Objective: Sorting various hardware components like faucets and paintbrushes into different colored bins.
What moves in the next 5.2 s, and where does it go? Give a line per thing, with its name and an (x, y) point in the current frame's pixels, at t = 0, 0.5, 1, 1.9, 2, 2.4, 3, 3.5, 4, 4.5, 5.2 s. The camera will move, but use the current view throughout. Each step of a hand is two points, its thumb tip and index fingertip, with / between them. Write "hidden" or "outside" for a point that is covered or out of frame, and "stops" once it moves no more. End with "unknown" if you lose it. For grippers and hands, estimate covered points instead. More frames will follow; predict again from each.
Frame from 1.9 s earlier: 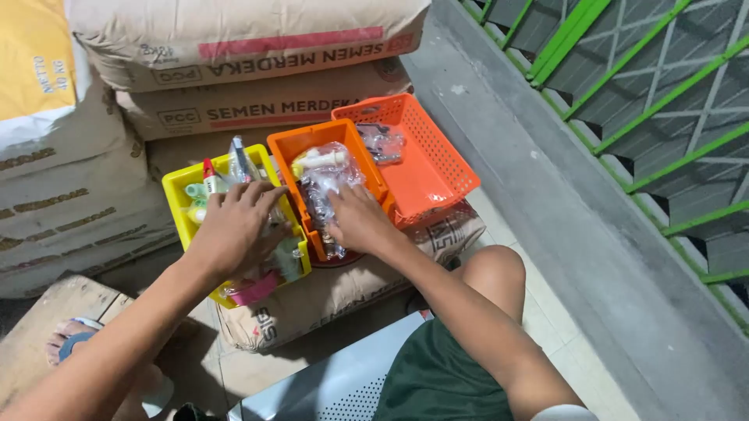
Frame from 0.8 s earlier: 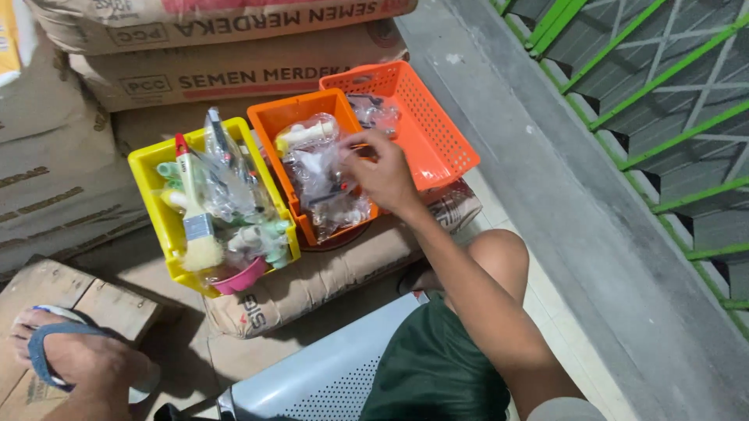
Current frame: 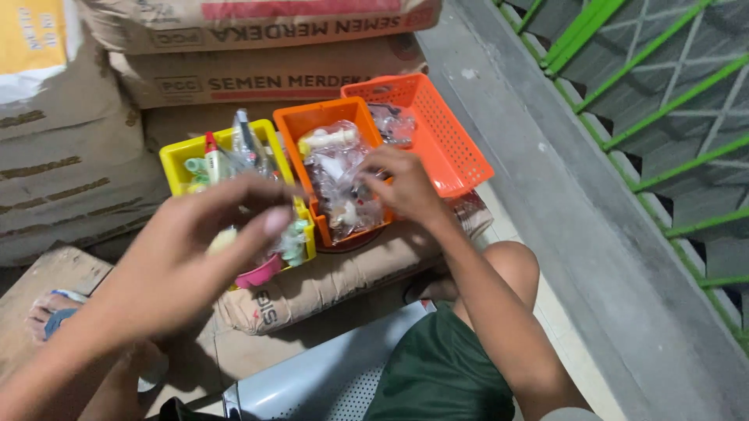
metal faucet with black lever: (351, 189) (314, 171) (321, 172) (324, 187) (321, 188) (312, 187) (314, 193) (308, 184) (309, 193) (327, 197) (318, 199)
clear plastic bag: (348, 185) (319, 179) (320, 181) (313, 188) (311, 188) (304, 191) (308, 193) (303, 182) (310, 188) (330, 190) (327, 185)
left hand: (283, 226)/(300, 214) (311, 196)/(318, 180) (302, 182)/(308, 161) (281, 156)/(290, 146) (278, 155)/(286, 148) (277, 156)/(281, 157) (270, 136)/(275, 141) (283, 154)/(285, 148) (297, 161)/(305, 166) (314, 157)/(317, 159) (313, 158)/(314, 159)
right hand: (358, 177)/(360, 174) (349, 159)/(347, 157) (337, 164)/(343, 144) (341, 191)/(360, 197) (342, 193)/(358, 194) (332, 208)/(319, 155) (333, 192)/(316, 173) (332, 190)/(318, 168) (331, 191)/(329, 166) (348, 166)/(336, 171) (336, 187)/(328, 165)

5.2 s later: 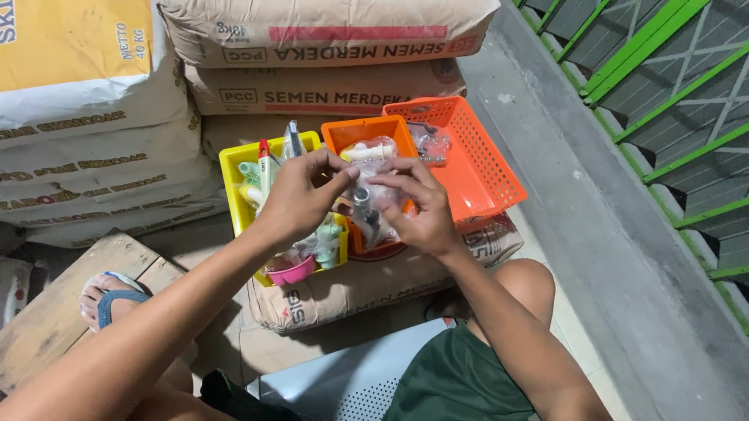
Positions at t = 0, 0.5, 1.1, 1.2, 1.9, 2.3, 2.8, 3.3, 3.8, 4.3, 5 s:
metal faucet with black lever: (366, 208) (372, 206) (379, 187) (380, 195) (408, 165) (459, 135) (449, 137) (399, 168) (407, 159) (434, 155) (393, 198)
clear plastic bag: (370, 198) (383, 184) (383, 185) (387, 189) (411, 155) (368, 114) (397, 181) (384, 213) stops
paintbrush with red-tipped cream handle: (268, 182) (268, 182) (268, 182) (268, 182) (268, 182) (268, 182) (268, 182) (268, 182) (268, 182) (283, 216) (430, 173)
left hand: (357, 172)/(357, 173) (360, 170)/(354, 157) (361, 191)/(365, 195) (363, 193)/(368, 195) (369, 156)/(376, 177) (318, 126)/(328, 135) (381, 229)/(378, 194) (292, 189)/(301, 167) (303, 185)/(276, 168) (274, 193)/(246, 179) (310, 167)/(284, 163)
right hand: (375, 200)/(370, 179) (387, 181)/(391, 176) (401, 177)/(393, 170) (394, 180)/(388, 169) (433, 170)/(429, 168) (483, 141)/(472, 147) (478, 141)/(463, 156) (425, 163)/(418, 166) (436, 155)/(427, 152) (464, 153)/(451, 149) (417, 181)/(405, 186)

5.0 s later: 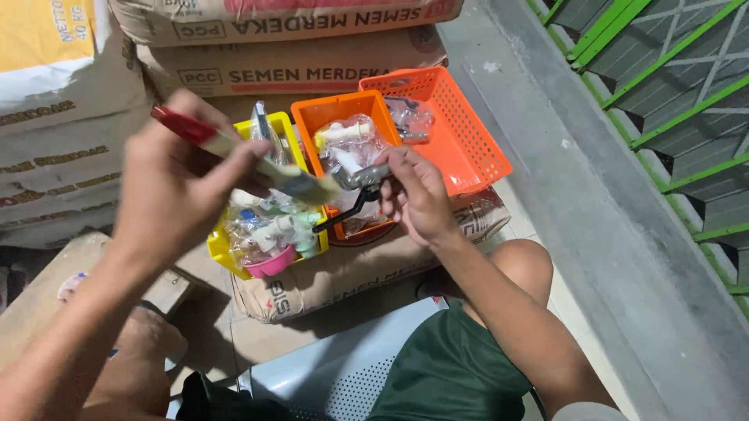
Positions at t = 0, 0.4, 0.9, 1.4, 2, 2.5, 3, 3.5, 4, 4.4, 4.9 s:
metal faucet with black lever: (367, 179) (362, 169) (360, 181) (369, 181) (373, 160) (360, 166) (360, 171) (361, 180) (350, 176) (355, 159) (352, 169)
left hand: (266, 150)/(236, 146) (237, 126)/(247, 131) (271, 168)/(276, 154) (267, 156)/(278, 154) (271, 148)/(275, 141) (288, 158)/(290, 152) (283, 156)/(285, 146) (270, 150)/(276, 142) (256, 143)/(260, 128) (262, 140)/(261, 123) (287, 180)/(289, 163)
right hand: (392, 159)/(380, 165) (390, 167)/(381, 164) (371, 192)/(370, 177) (378, 187)/(377, 175) (389, 169)/(390, 168) (370, 175)/(373, 169) (363, 180)/(370, 168) (361, 194)/(370, 179) (373, 186)/(379, 175) (378, 175)/(381, 168) (365, 180)/(373, 177)

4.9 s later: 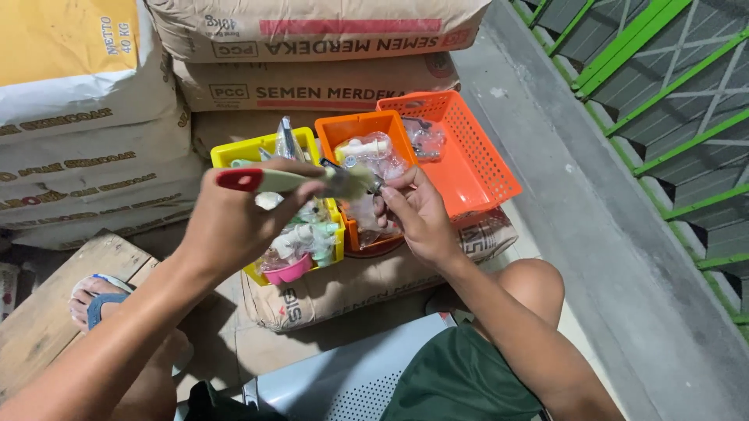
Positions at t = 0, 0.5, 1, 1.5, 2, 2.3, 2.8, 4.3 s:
metal faucet with black lever: (372, 184) (346, 187) (384, 188) (390, 191) (378, 203) (374, 201) (386, 195) (376, 213)
paintbrush with red-tipped cream handle: (297, 181) (245, 194) (301, 197) (303, 188) (299, 197) (289, 186) (293, 181) (291, 177)
left hand: (320, 191)/(322, 175) (264, 191)/(268, 179) (319, 199)/(325, 179) (328, 192)/(329, 169) (320, 201)/(325, 181) (313, 189)/(315, 170) (315, 188)/(313, 170) (317, 186)/(312, 177)
right hand: (385, 195)/(392, 192) (355, 204)/(360, 184) (388, 195)/(395, 190) (398, 196)/(400, 194) (385, 208)/(390, 197) (399, 198)/(393, 190) (412, 192)/(407, 193) (377, 222)/(381, 220)

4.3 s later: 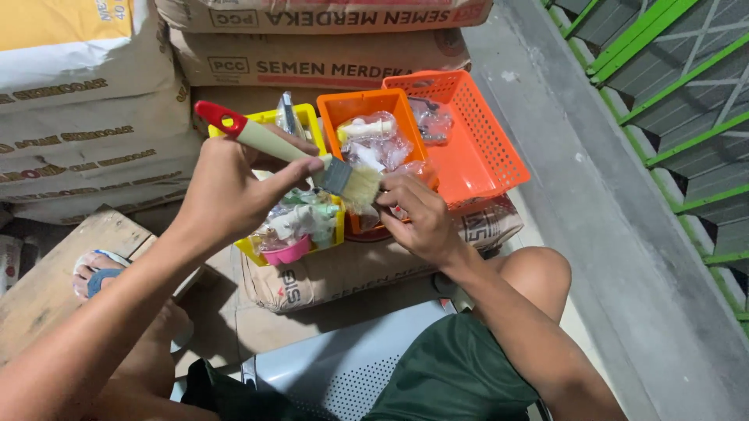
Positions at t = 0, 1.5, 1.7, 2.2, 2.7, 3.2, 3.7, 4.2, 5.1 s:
metal faucet with black lever: (379, 194) (386, 178) (384, 175) (376, 173) (385, 168) (393, 174) (376, 190) (377, 188) (378, 181)
paintbrush with red-tipped cream handle: (291, 153) (279, 144) (283, 151) (264, 133) (263, 134) (316, 169) (300, 154) stops
left hand: (318, 163)/(313, 154) (311, 149)/(311, 139) (310, 156)/(307, 147) (292, 143)/(288, 133) (295, 141)/(290, 129) (338, 184)/(339, 169) (326, 168)/(331, 150) (331, 181)/(335, 162) (328, 174)/(333, 152)
right hand: (381, 205)/(384, 202) (406, 186)/(406, 179) (404, 190)/(408, 187) (394, 192)/(399, 190) (403, 185)/(399, 171) (399, 186)/(380, 177) (380, 206)/(364, 176) (380, 210)/(371, 174) (380, 204)/(385, 162)

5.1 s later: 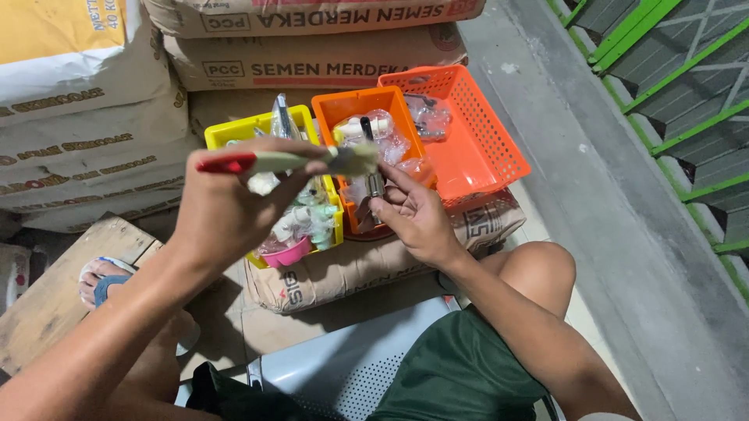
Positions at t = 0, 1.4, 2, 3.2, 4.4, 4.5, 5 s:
metal faucet with black lever: (373, 181) (368, 195) (371, 190) (374, 197) (376, 195) (383, 198) (388, 196)
paintbrush with red-tipped cream handle: (291, 161) (293, 161) (289, 159) (298, 166) (274, 146) (293, 160) (296, 155)
left hand: (318, 176)/(322, 154) (325, 176)/(326, 158) (322, 173)/(321, 151) (326, 180)/(327, 161) (307, 158)/(306, 144) (319, 171)/(318, 160) (319, 165)/(317, 158)
right hand: (376, 204)/(380, 161) (370, 212)/(370, 173) (374, 205)/(372, 168) (381, 200)/(359, 175) (377, 205)/(381, 186) (380, 205)/(385, 187) (382, 206)/(392, 187)

